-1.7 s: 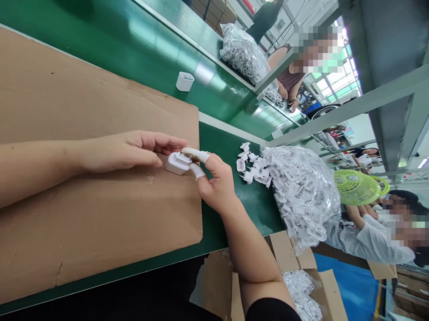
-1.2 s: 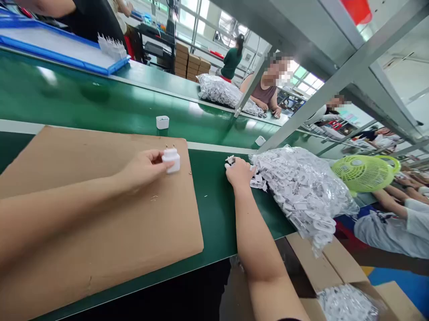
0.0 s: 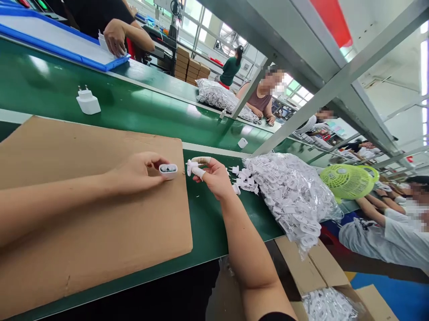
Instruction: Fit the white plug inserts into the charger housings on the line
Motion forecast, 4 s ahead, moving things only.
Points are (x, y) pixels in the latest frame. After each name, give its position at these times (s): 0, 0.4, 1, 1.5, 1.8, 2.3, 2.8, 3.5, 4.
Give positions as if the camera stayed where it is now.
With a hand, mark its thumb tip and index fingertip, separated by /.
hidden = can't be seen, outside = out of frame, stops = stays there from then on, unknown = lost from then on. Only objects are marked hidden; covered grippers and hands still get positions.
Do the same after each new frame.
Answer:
white charger housing: (168, 169) (162, 176) (154, 175) (150, 179) (149, 176) (147, 177) (150, 178) (159, 180) (133, 119)
white plug insert: (192, 168) (176, 169) (163, 172) (161, 170) (148, 172) (152, 173) (154, 174) (161, 176) (134, 113)
left hand: (168, 175)/(170, 166) (172, 184)/(170, 176) (168, 187)/(173, 172) (169, 191)/(173, 167) (171, 186)/(167, 180) (168, 185)/(171, 174) (171, 186)/(171, 169) (170, 187)/(169, 183) (146, 123)/(134, 121)
right hand: (189, 170)/(192, 161) (182, 176)/(186, 161) (179, 178)/(179, 165) (181, 177)/(177, 169) (176, 177)/(168, 168) (179, 182)/(165, 179) (179, 182)/(165, 175) (176, 180)/(169, 167) (227, 171)/(225, 168)

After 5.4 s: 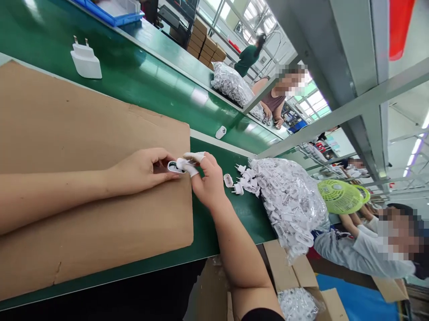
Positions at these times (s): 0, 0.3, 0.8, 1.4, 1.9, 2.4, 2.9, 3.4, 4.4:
white charger housing: (175, 167) (167, 165) (163, 165) (168, 168) (173, 171) (145, 90) outside stops
white plug insert: (182, 164) (174, 164) (171, 164) (176, 165) (177, 166) (145, 81) outside stops
white charger housing: (221, 132) (221, 132) (221, 132) (221, 132) (221, 132) (221, 132) (171, 110) (181, 163) (173, 166)
white plug insert: (228, 180) (228, 180) (228, 180) (228, 180) (228, 180) (228, 176) (218, 165) (195, 179) (197, 168)
left hand: (181, 175)/(177, 166) (180, 175)/(177, 169) (179, 175)/(176, 169) (177, 174)/(180, 163) (178, 174)/(180, 167) (159, 96)/(141, 88) (174, 111)/(173, 109) (180, 165)/(176, 158) (177, 174)/(174, 166)
right hand: (189, 166)/(184, 157) (187, 168)/(176, 159) (188, 168)/(175, 158) (189, 170)/(178, 165) (184, 166)/(191, 145) (227, 176)/(226, 173) (212, 157)/(210, 160) (192, 175)/(191, 164) (197, 167)/(196, 161)

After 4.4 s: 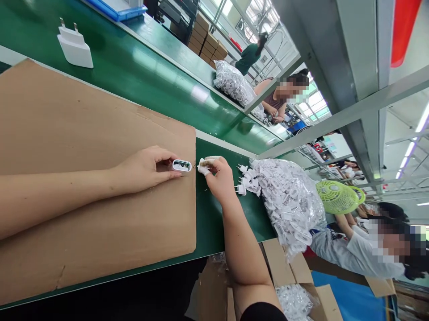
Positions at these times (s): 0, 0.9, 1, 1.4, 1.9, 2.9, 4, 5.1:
white charger housing: (182, 167) (181, 171) (183, 171) (167, 138) (119, 58) hidden hidden hidden
white plug insert: (203, 169) (185, 167) (187, 167) (170, 129) (122, 54) hidden hidden hidden
left hand: (184, 174)/(180, 166) (180, 172)/(180, 165) (179, 172)/(176, 167) (173, 144)/(172, 140) (139, 85)/(123, 71) (163, 92)/(161, 83) (162, 92)/(158, 87) (156, 94)/(157, 95)
right hand: (202, 167)/(201, 161) (194, 170)/(183, 168) (194, 170)/(184, 168) (183, 165)/(197, 145) (176, 172)/(175, 156) (216, 144)/(202, 149) (213, 153)/(204, 145) (187, 163)/(184, 179)

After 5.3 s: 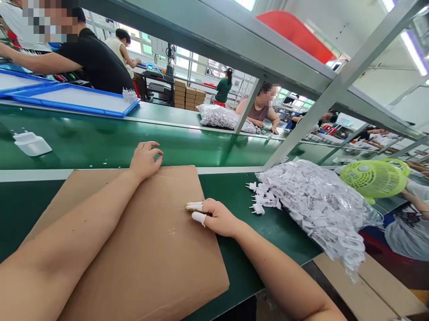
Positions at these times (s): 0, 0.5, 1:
right hand: (192, 216)/(194, 222) (191, 223)/(185, 217) (191, 218)/(186, 214)

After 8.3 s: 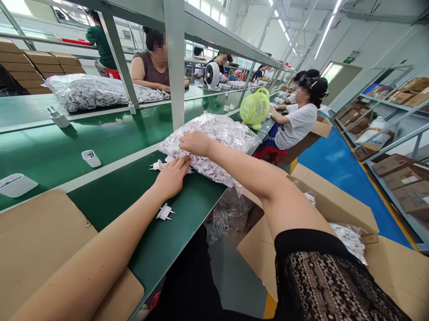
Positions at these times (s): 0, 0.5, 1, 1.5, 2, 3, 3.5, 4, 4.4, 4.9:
white charger housing: (17, 185) (17, 185) (17, 185) (17, 185) (17, 185) outside outside outside outside (18, 271)
white plug insert: hidden hidden hidden hidden hidden hidden hidden (98, 169) outside (32, 242)
left hand: (180, 173)/(192, 161) (180, 171)/(184, 160) (179, 174)/(185, 165) (180, 170)/(181, 168) (106, 159)/(108, 151) outside unknown
right hand: (187, 145)/(185, 149) (181, 137)/(176, 140) (184, 111)/(184, 114) (180, 133)/(176, 131) (192, 153)/(198, 142) (177, 172)/(175, 162) (135, 166)/(131, 161) (89, 176)/(85, 167) outside (8, 255)/(27, 232)

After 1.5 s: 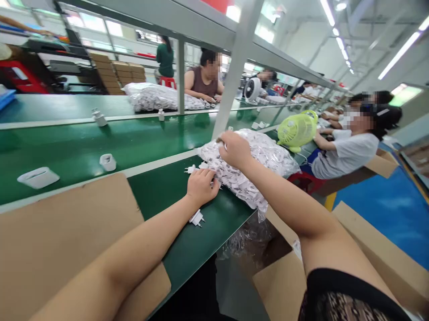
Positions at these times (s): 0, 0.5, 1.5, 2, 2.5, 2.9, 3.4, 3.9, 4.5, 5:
white charger housing: (39, 177) (39, 177) (52, 164) (48, 173) (43, 182) (75, 196) (105, 226) (98, 230) (98, 230) (99, 257)
white charger housing: (108, 162) (108, 162) (108, 162) (108, 162) (108, 162) (108, 162) (108, 162) (94, 181) (61, 222) (78, 240)
white plug insert: hidden hidden hidden hidden (154, 162) (93, 210) (110, 212) (122, 206) (101, 216) (78, 257)
left hand: (216, 178)/(217, 176) (167, 159)/(169, 152) (58, 170)/(39, 164) unknown
right hand: (224, 145)/(221, 142) (228, 164)/(236, 154) (214, 179)/(213, 170) (181, 166)/(178, 160) (147, 167)/(145, 159) (69, 218)/(95, 201) (97, 217)/(108, 202) (111, 207)/(117, 193) (93, 218)/(106, 208) (91, 251)/(76, 251)

